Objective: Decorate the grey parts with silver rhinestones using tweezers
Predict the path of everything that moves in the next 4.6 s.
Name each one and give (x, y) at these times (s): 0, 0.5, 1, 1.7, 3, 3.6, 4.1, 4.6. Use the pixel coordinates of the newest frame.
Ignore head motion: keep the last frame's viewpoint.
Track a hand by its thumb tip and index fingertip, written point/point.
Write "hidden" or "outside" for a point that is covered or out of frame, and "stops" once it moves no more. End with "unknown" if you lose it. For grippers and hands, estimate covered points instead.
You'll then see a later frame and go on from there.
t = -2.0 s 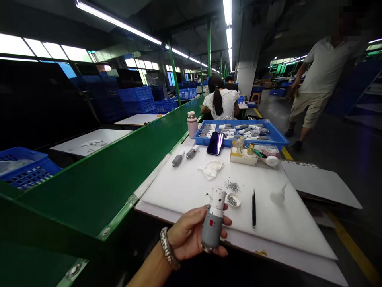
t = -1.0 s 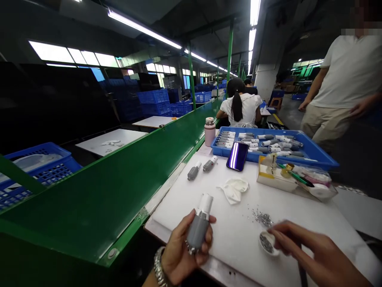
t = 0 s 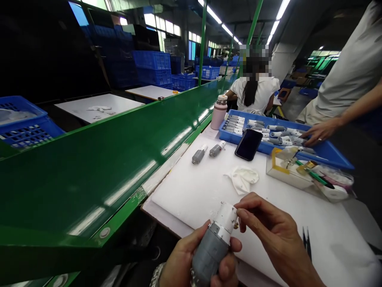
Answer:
grey and white cylindrical part: (214, 243) (236, 253) (235, 247) (233, 246) (225, 257) (229, 265) (232, 257) (227, 247)
black tweezers: (307, 246) (307, 246) (307, 246) (307, 246) (307, 246) (317, 265) (288, 247) (259, 244)
left hand: (214, 220)/(240, 247) (256, 260)/(244, 256) (246, 246)/(241, 248) (243, 250)/(234, 245) (224, 225)/(234, 250) (236, 230)/(242, 259) (240, 235)/(240, 253) (240, 236)/(236, 252)
right hand: (240, 211)/(236, 213) (264, 241)/(259, 238) (256, 240)/(254, 249) (248, 232)/(254, 247) (287, 242)/(291, 245) (309, 255)/(330, 283) (283, 258)/(270, 244) (256, 249)/(246, 249)

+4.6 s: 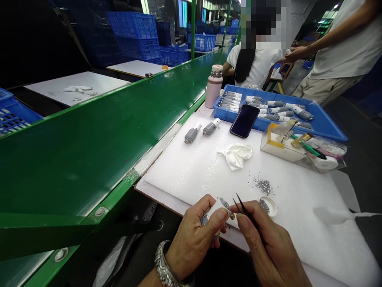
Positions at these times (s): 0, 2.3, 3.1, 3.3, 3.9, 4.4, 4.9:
grey and white cylindrical part: (214, 217) (214, 216) (213, 215) (197, 205) (200, 212) stops
black tweezers: hidden (259, 214) (241, 208) (244, 206) (218, 208) (205, 213) (206, 214)
left hand: (227, 206)/(223, 220) (223, 212)/(224, 220) (221, 217)/(215, 208) (208, 202)/(200, 201) (209, 205)/(207, 213) (209, 209)/(205, 214) (206, 213)/(198, 208)
right hand: (241, 217)/(231, 217) (263, 223)/(251, 225) (230, 207)/(230, 213) (234, 205)/(236, 209) (234, 209)/(241, 234) (222, 217)/(223, 246) (219, 216)/(221, 244)

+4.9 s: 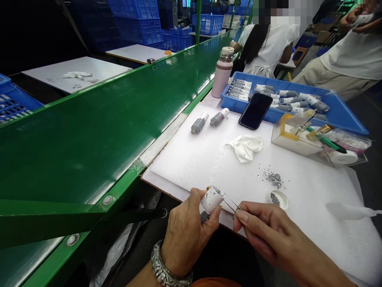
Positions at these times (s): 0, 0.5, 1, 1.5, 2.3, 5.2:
grey and white cylindrical part: (208, 205) (205, 203) (212, 195) (207, 193) (213, 201) (266, 215)
black tweezers: (240, 211) (234, 208) (246, 203) (259, 208) (251, 208) hidden
left hand: (217, 205)/(207, 199) (212, 201)/(206, 198) (222, 194)/(213, 193) (220, 185)/(213, 195) (226, 197)/(216, 201) (293, 215)/(272, 215)
right hand: (233, 209)/(233, 236) (228, 205)/(230, 228) (240, 202)/(240, 222) (253, 207)/(249, 231) (242, 205)/(245, 230) unknown

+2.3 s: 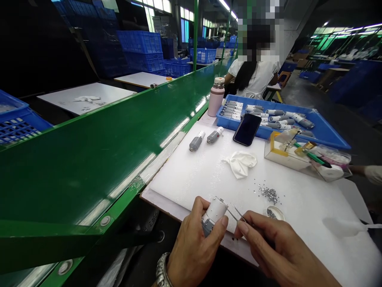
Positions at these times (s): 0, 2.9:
grey and white cylindrical part: (211, 218) (261, 231)
left hand: (224, 214)/(215, 218) (284, 230)/(267, 231)

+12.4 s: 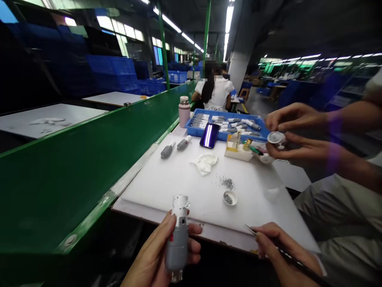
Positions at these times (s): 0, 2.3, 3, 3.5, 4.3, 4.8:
grey and white cylindrical part: (177, 238) (185, 231) (184, 240) (179, 244) (172, 244) (169, 247)
black tweezers: (282, 253) hidden hidden (202, 227) (195, 239) (190, 239)
left hand: (178, 217)/(191, 228) (200, 219)/(196, 222) (187, 216)/(199, 227) (186, 222)/(193, 244) (177, 240)/(179, 242) (174, 243)/(174, 247)

